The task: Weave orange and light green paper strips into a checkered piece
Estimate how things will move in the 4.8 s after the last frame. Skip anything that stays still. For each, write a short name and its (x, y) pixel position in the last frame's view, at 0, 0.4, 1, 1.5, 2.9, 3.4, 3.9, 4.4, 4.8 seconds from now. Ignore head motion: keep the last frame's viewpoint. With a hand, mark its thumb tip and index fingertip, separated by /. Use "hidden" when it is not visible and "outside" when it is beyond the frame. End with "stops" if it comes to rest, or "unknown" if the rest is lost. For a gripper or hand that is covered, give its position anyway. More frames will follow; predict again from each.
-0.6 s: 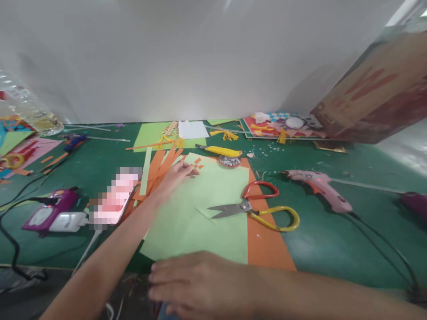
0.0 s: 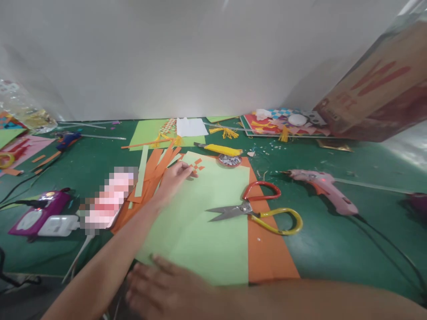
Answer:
small checkered woven paper piece: (198, 164) (197, 164) (201, 173) (216, 161) hidden hidden (221, 163) stops
orange paper strip: hidden hidden hidden (119, 187) hidden (103, 198) (216, 171) (228, 164) (229, 163)
orange paper strip: (147, 144) (147, 144) (147, 144) (147, 144) (147, 144) (147, 144) (147, 144) (143, 144) (175, 117)
left hand: (195, 167)/(191, 173) (194, 166)/(192, 173) (202, 176)/(201, 183) (163, 164)/(164, 159) unknown
right hand: outside/(129, 293) (162, 255)/(167, 216) (206, 169)/(210, 176) (219, 165)/(219, 161) (216, 171)/(211, 170) (216, 171)/(210, 171) (200, 187)/(201, 197) (225, 147)/(211, 165) (226, 147)/(210, 163)

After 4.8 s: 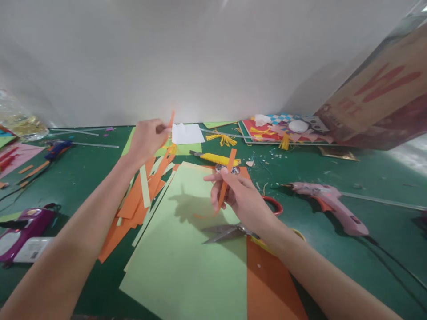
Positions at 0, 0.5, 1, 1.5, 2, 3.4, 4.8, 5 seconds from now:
orange paper strip: (225, 185) (230, 194) (225, 207) (228, 200) (228, 199) (222, 196) (226, 192) (232, 190)
orange paper strip: (169, 127) (196, 166) (209, 229) (204, 214) (204, 214) (187, 215) (189, 207) (189, 207)
light green paper strip: hidden hidden (158, 200) (165, 175) (154, 188) (162, 238) (159, 260) (159, 260)
left hand: (169, 132)/(169, 136) (203, 164)/(198, 170) (211, 190)/(210, 199) (162, 189)/(167, 192) (160, 171)/(160, 163) (195, 188)/(191, 184) (217, 209)/(212, 221) (215, 209)/(213, 218)
right hand: (221, 167)/(204, 182) (226, 166)/(224, 195) (210, 181)/(220, 201) (216, 174)/(212, 181) (218, 172)/(213, 180) (214, 173)/(203, 185) (253, 144)/(242, 156) (267, 136)/(253, 150)

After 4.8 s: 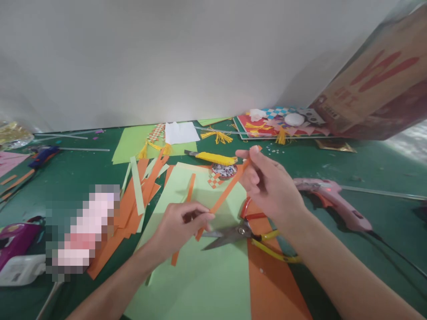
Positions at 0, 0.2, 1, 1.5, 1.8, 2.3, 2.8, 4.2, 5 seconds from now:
orange paper strip: (223, 196) (229, 194) (226, 206) (214, 225) (211, 226) (213, 235) (211, 237) (199, 229) (197, 229)
left hand: (214, 215)/(210, 228) (213, 215)/(211, 225) (192, 191)/(191, 191) (197, 200)/(186, 172) (198, 206)/(189, 172) (202, 210)/(194, 174) (207, 208)/(204, 210) (205, 206)/(205, 205) (204, 206)/(205, 205)
right hand: (250, 143)/(238, 156) (264, 133)/(250, 149) (258, 163)/(250, 172) (193, 207)/(220, 212) (192, 207)/(219, 213) (192, 209)/(211, 210) (198, 206)/(216, 208) (196, 198)/(211, 204) (194, 202)/(210, 205)

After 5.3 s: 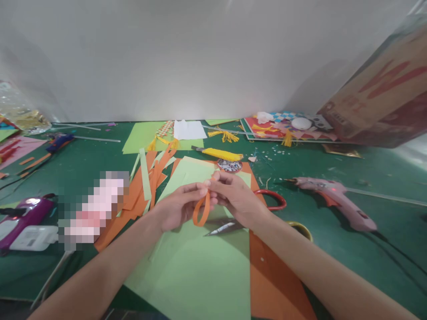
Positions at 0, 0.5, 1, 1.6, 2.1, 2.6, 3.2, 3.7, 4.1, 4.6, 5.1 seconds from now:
orange paper strip: (202, 210) (200, 211) (202, 208) (204, 214) (204, 214) (204, 214) (205, 211) (205, 208) (203, 209) (205, 199) (207, 197)
left hand: (209, 191)/(210, 192) (210, 192)/(207, 194) (210, 187)/(207, 192) (210, 192)/(207, 194) (210, 192)/(208, 195) (210, 192)/(210, 194) (212, 189)/(211, 192) (215, 188)/(221, 196) (217, 190)/(220, 200) (216, 192)/(217, 204) (220, 191)/(217, 207)
right hand: (201, 184)/(216, 189) (202, 186)/(215, 189) (204, 182)/(216, 188) (206, 185)/(218, 189) (206, 184)/(218, 189) (206, 184)/(219, 189) (207, 181)/(219, 188) (205, 178)/(219, 188) (205, 180)/(219, 190) (209, 174)/(224, 184) (209, 173)/(224, 185)

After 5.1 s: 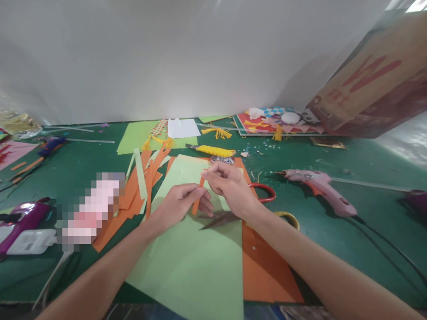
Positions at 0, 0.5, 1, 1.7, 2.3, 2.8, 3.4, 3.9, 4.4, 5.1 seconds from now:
orange paper strip: (199, 194) (205, 184) (211, 176) (214, 174) (202, 190) (209, 178) (212, 176) (213, 176) (210, 172) (204, 193)
left hand: (211, 187)/(210, 202) (209, 189)/(209, 204) (210, 190)/(209, 205) (211, 192)/(211, 205) (208, 187)/(210, 201) (207, 190)/(209, 203) (208, 193)/(210, 210) (207, 192)/(209, 208) (200, 187)/(204, 201) (172, 173)/(174, 170)
right hand: (200, 171)/(215, 181) (209, 162)/(225, 174) (218, 153)/(233, 166) (222, 150)/(239, 165) (205, 167)/(218, 176) (213, 158)/(228, 169) (218, 155)/(232, 165) (219, 152)/(235, 165) (221, 151)/(242, 167) (197, 180)/(205, 177)

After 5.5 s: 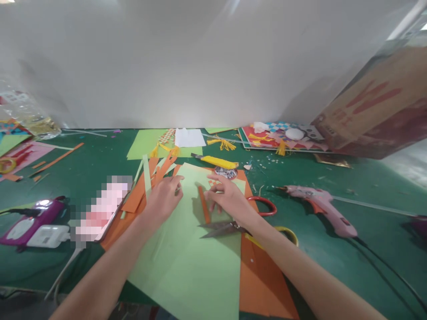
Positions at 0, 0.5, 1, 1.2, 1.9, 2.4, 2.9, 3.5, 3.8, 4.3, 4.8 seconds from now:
light green paper strip: hidden (175, 190) (188, 205) (196, 225) (206, 195) (231, 177) (205, 195) (207, 200) (206, 201) (205, 189) (203, 185)
left hand: (176, 189)/(184, 180) (175, 191)/(183, 184) (195, 189)/(197, 181) (203, 193)/(203, 185) (210, 199)/(205, 196) (212, 200)/(207, 204) (208, 193)/(202, 196) (211, 194)/(202, 199) (212, 195)/(201, 198) (209, 202)/(204, 185) (212, 201)/(200, 174)
right hand: (204, 193)/(205, 177) (214, 177)/(205, 189) (202, 187)/(204, 198) (201, 189)/(210, 201) (222, 172)/(226, 185) (251, 153)/(251, 156) (212, 183)/(208, 179) (204, 192)/(208, 194) (201, 195)/(209, 198) (204, 193)/(209, 199) (200, 193)/(207, 199)

